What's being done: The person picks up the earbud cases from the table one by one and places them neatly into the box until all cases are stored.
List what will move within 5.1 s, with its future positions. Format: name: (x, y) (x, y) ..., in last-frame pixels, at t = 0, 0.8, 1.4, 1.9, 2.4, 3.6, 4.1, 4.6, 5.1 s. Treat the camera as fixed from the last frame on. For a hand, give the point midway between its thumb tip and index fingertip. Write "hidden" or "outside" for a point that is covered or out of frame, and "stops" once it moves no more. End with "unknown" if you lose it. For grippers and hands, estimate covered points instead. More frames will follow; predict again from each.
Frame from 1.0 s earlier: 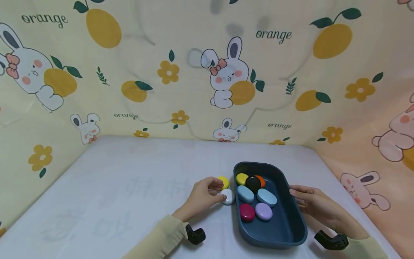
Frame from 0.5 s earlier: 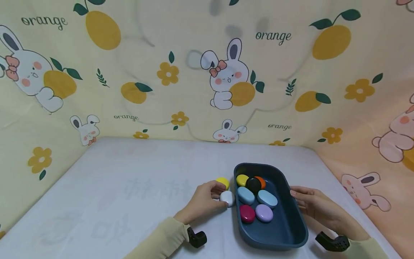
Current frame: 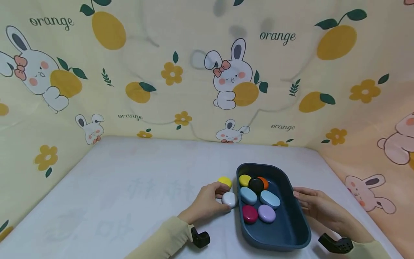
white earbud case: (229, 200) (229, 201) (229, 200) (230, 200) (229, 201) (226, 191) (227, 181) (243, 176) (255, 183)
left hand: (233, 199) (234, 199) (234, 200) (235, 200) (235, 200) (231, 190) (232, 181) (248, 176) (260, 184)

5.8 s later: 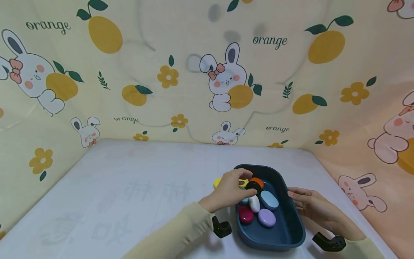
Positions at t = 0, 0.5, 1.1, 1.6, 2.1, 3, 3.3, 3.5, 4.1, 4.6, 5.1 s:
yellow earbud case: (219, 183) (219, 183) (219, 183) (220, 184) (220, 185) (220, 185) (219, 185) (219, 184) (217, 176) (224, 168) (238, 172)
left hand: (258, 182) (232, 164) (224, 178) (226, 182) (225, 184) (226, 186) (226, 186) (226, 186) (225, 177) (230, 169) (245, 174)

